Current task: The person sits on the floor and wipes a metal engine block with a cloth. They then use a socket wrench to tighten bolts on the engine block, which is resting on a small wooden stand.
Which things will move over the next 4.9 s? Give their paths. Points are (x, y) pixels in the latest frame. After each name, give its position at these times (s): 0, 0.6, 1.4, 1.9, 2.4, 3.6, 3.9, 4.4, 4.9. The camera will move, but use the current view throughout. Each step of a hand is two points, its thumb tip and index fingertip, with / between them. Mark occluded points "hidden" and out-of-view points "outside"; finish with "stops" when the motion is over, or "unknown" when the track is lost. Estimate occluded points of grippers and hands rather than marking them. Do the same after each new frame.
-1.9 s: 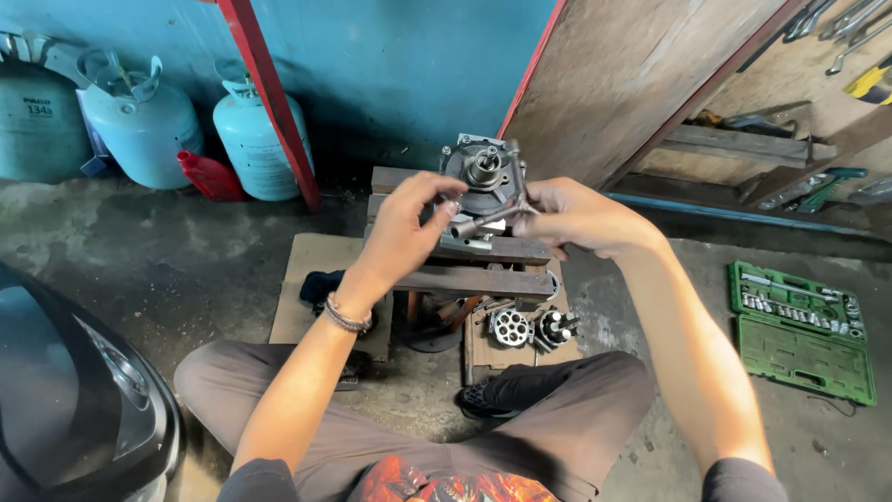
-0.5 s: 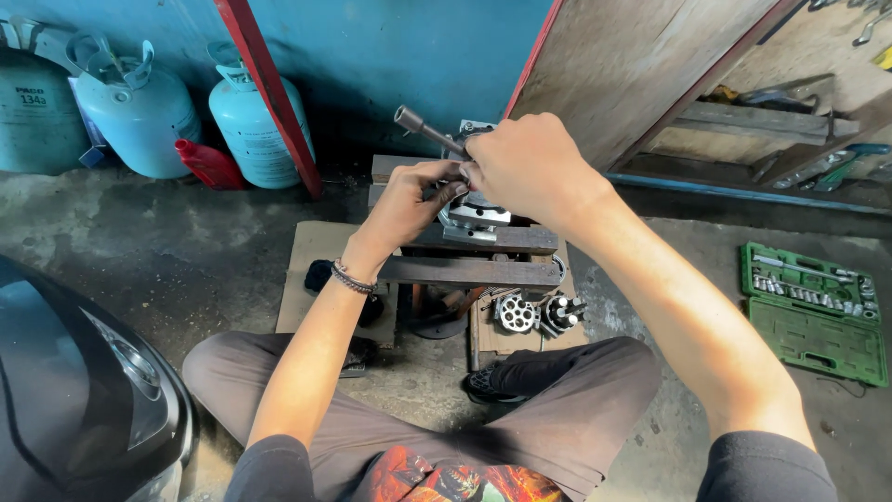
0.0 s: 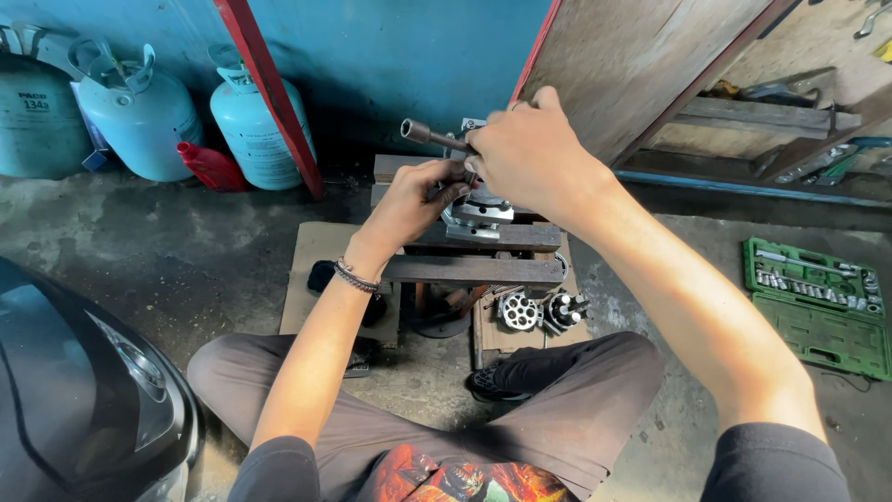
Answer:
Y-shaped metal socket wrench: (471, 148) (474, 157) (479, 146) (470, 159) (476, 151) (472, 151) (464, 145) (452, 168) (471, 143)
right hand: (476, 159)/(488, 152) (465, 140)/(522, 159) (762, 131)/(764, 102) (571, 136)/(560, 87) (702, 88)/(656, 65) (444, 166)/(468, 141) (469, 160)/(453, 153) (464, 141)/(441, 125) (484, 158)/(500, 166)

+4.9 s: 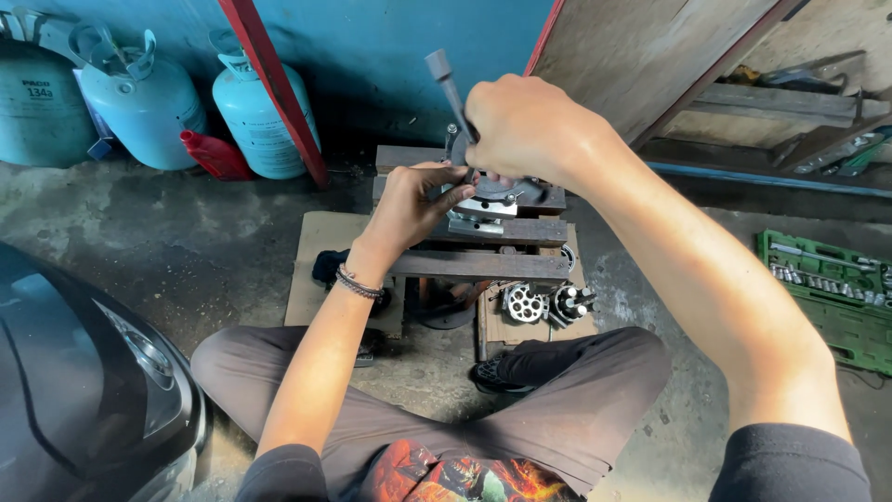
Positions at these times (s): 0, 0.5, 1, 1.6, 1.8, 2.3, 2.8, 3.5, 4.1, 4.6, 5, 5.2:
Y-shaped metal socket wrench: (471, 137) (474, 151) (473, 143) (468, 158) (464, 148) (468, 143) (473, 149) (468, 156) (468, 173) (457, 152) (462, 152) (466, 152)
left hand: (472, 192)/(466, 174) (471, 190)/(480, 174) (465, 196)/(471, 174) (469, 195)/(474, 183) (467, 191)/(469, 180) (467, 192)/(473, 178) (464, 190)/(470, 178) (467, 194)/(448, 202) (474, 195)/(472, 181) stops
right hand: (484, 153)/(501, 161) (497, 159)/(476, 167) (467, 147)/(517, 153) (481, 144)/(461, 151) (459, 137)/(484, 131) (496, 150)/(480, 144) (468, 120)/(493, 113) (476, 147)/(461, 149) (464, 149)/(511, 141) (459, 134)/(471, 142) (435, 115)/(522, 166) (447, 124)/(518, 149)

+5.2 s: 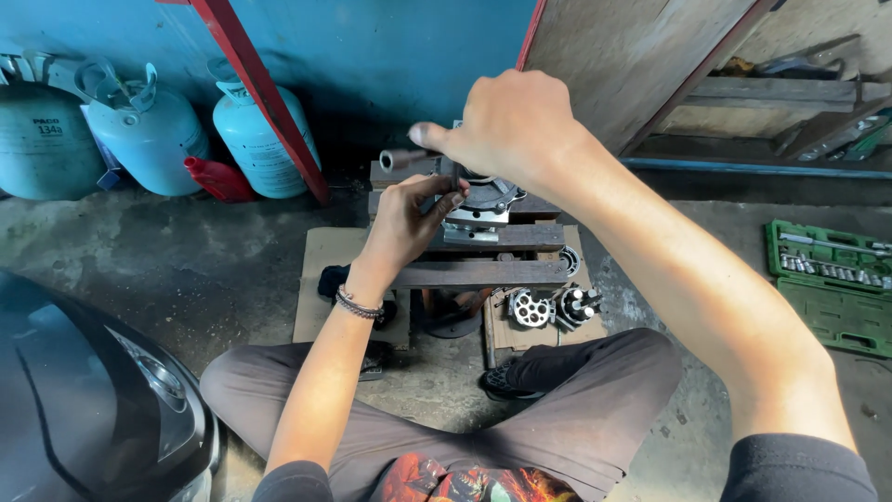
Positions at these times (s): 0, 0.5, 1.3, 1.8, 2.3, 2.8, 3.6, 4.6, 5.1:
Y-shaped metal socket wrench: (449, 156) (452, 160) (449, 133) (454, 151) (450, 143) (458, 143) (464, 141) (465, 146) (459, 139)
left hand: (459, 199)/(463, 187) (461, 198)/(464, 187) (463, 197)/(464, 183) (463, 191)/(465, 181) (464, 194)/(464, 184) (456, 189)/(464, 184) (465, 139)/(480, 123) (470, 140)/(455, 129) (466, 116)/(437, 141)
right hand: (428, 130)/(500, 151) (467, 152)/(459, 161) (482, 172)/(482, 165) (471, 132)/(440, 143) (474, 145)/(452, 138) (448, 179)/(465, 155) (455, 177)/(455, 167) (448, 184)/(453, 182) (451, 188)/(450, 182)

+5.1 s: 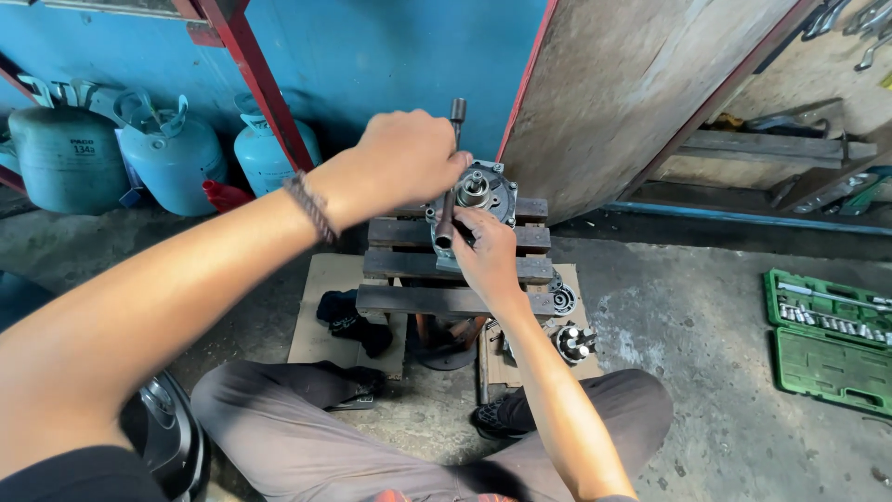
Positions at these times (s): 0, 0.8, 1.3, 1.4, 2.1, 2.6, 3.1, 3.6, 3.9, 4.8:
left hand: (458, 161)/(431, 183) (468, 170)/(442, 191) (456, 184)/(446, 182) (463, 186)/(439, 179) (447, 179)/(466, 178) (447, 198)/(459, 152) (447, 172)/(454, 180) (455, 180)/(438, 173) (454, 175)/(435, 170) (461, 195)/(436, 181)

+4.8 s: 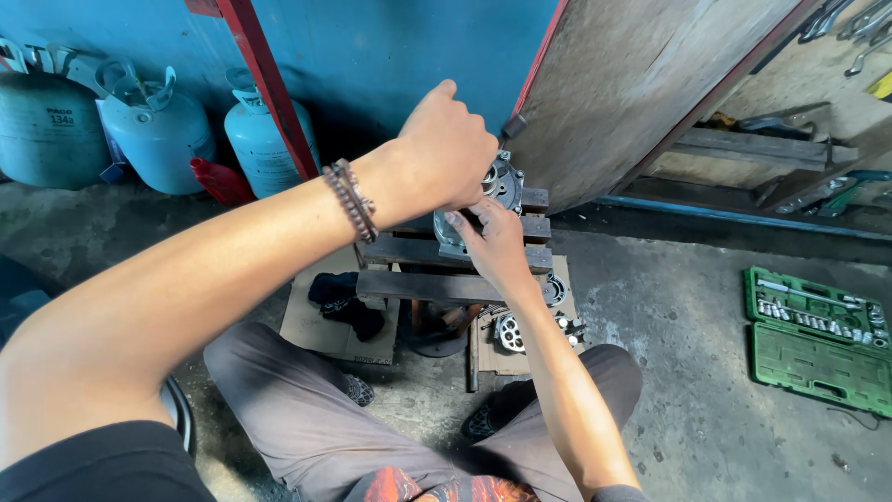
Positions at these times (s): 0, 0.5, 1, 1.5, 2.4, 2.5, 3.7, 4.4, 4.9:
Y-shaped metal socket wrench: (474, 165) (474, 183) (480, 165) (465, 192) (458, 175) (462, 173) (467, 186) (458, 186) (472, 189)
left hand: (472, 182)/(446, 167) (469, 154)/(469, 138) (483, 168)/(451, 162) (479, 152)/(473, 146) (454, 168)/(435, 177) (453, 151)/(433, 191) (447, 154)/(509, 119) (452, 162)/(459, 155) (452, 187)/(469, 169)

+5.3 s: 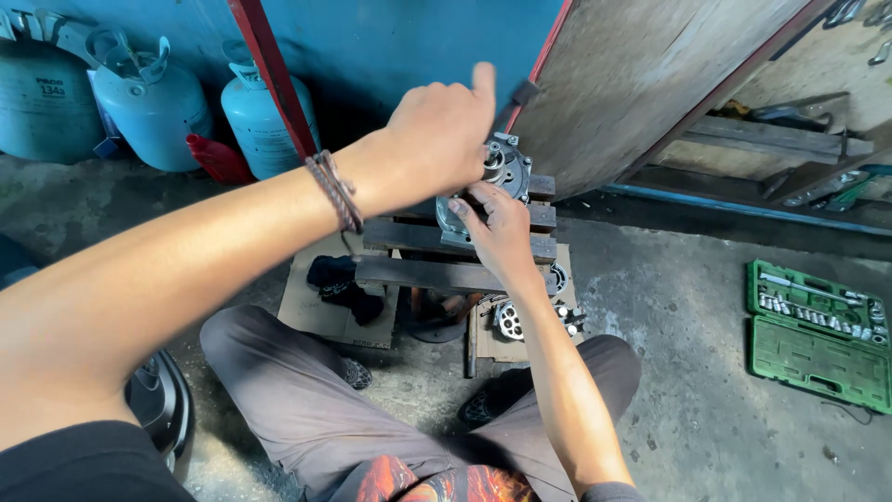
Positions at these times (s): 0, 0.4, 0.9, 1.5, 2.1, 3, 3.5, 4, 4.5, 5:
Y-shaped metal socket wrench: (478, 153) (473, 172) (484, 160) (478, 165) (470, 159) (474, 162) (466, 163) (480, 165) (474, 155) (473, 186)
left hand: (471, 142)/(469, 89) (464, 136)/(527, 92) (467, 161)/(486, 132) (474, 148)/(462, 140) (478, 140)/(463, 90) (477, 151)/(479, 120) (466, 146)/(470, 141) (464, 146)/(461, 142) (482, 155)/(453, 164) (470, 111)/(476, 85)

